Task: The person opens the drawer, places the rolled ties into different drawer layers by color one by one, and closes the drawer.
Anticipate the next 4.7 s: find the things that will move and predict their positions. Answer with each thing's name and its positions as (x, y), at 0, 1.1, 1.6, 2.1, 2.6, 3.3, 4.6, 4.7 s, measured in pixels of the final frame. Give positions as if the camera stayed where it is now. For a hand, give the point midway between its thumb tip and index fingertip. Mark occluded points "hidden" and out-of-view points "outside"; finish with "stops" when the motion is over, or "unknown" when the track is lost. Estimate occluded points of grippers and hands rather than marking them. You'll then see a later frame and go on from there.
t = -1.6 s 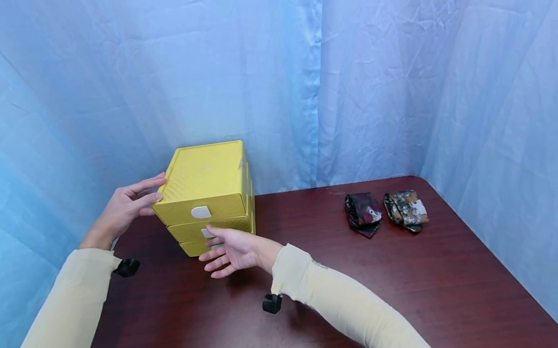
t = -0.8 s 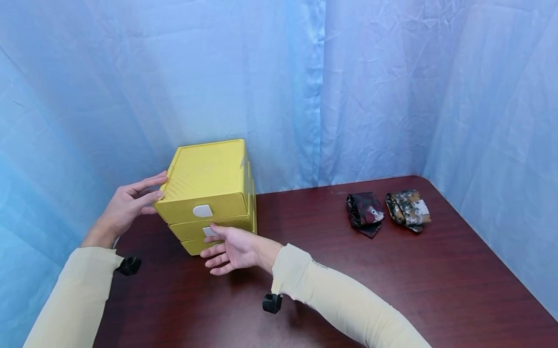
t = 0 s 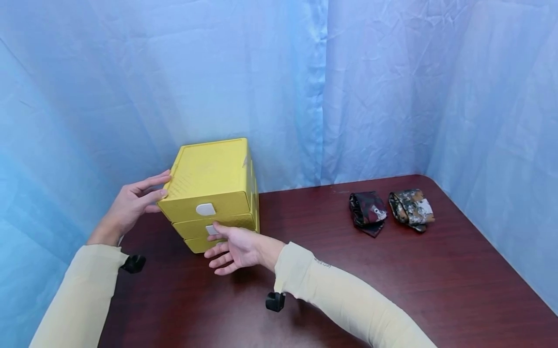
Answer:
yellow plastic drawer with white handle: (214, 228) (215, 226) (214, 227) (214, 230) (213, 233) (210, 240) (209, 255) (208, 256)
right hand: (215, 230) (216, 230) (215, 230) (214, 232) (213, 239) (209, 253) (208, 279) (208, 282)

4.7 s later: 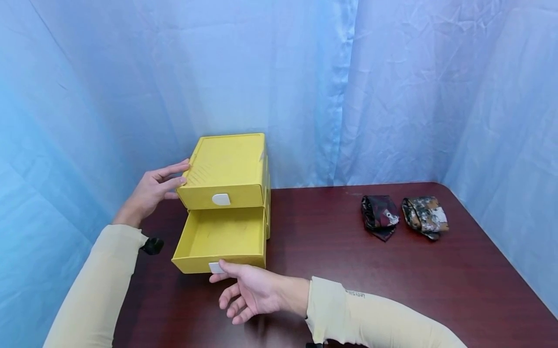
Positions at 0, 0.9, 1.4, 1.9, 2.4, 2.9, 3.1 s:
right hand: (219, 269) (219, 278) (220, 279) (225, 294) (259, 296) (307, 267) (327, 251)

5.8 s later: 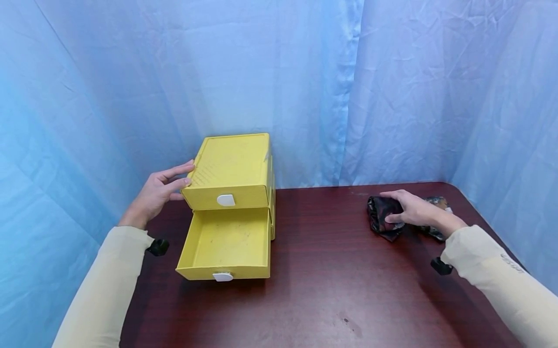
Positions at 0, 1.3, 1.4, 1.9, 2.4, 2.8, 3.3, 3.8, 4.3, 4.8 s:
dark red patterned rolled tie: (385, 216) (385, 215) (385, 215) (384, 217) (385, 217) (384, 217) (385, 217) (383, 216) (377, 220) (365, 222)
right hand: (384, 205) (388, 204) (388, 204) (385, 207) (384, 208) (382, 208) (382, 208) (380, 207) (374, 209) (364, 210)

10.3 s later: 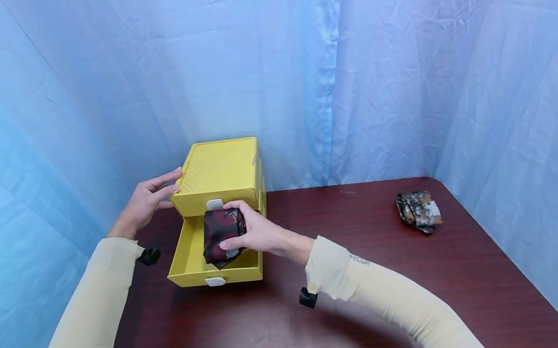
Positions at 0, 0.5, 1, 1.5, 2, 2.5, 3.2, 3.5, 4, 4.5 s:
dark red patterned rolled tie: (224, 236) (219, 241) (216, 242) (212, 246) (216, 250) (218, 251) stops
right hand: (227, 226) (222, 231) (219, 232) (216, 239) (222, 244) (222, 239) (228, 240) (229, 240) (224, 233) (210, 249)

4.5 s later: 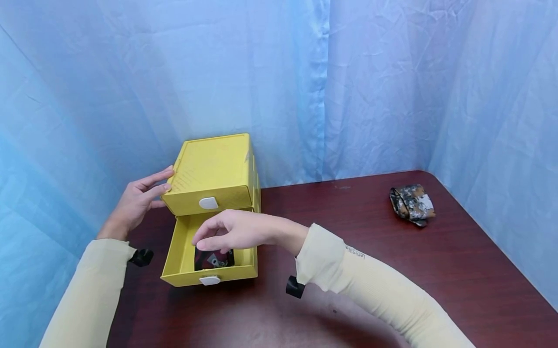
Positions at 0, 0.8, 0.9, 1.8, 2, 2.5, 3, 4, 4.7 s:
yellow plastic drawer with white handle: (211, 252) (211, 252) (211, 252) (211, 252) (211, 252) (211, 252) (211, 251) (211, 247) (212, 241)
right hand: (202, 247) (196, 289) (199, 295) (208, 290) (210, 283) (210, 282) (205, 283) (204, 272) (205, 258)

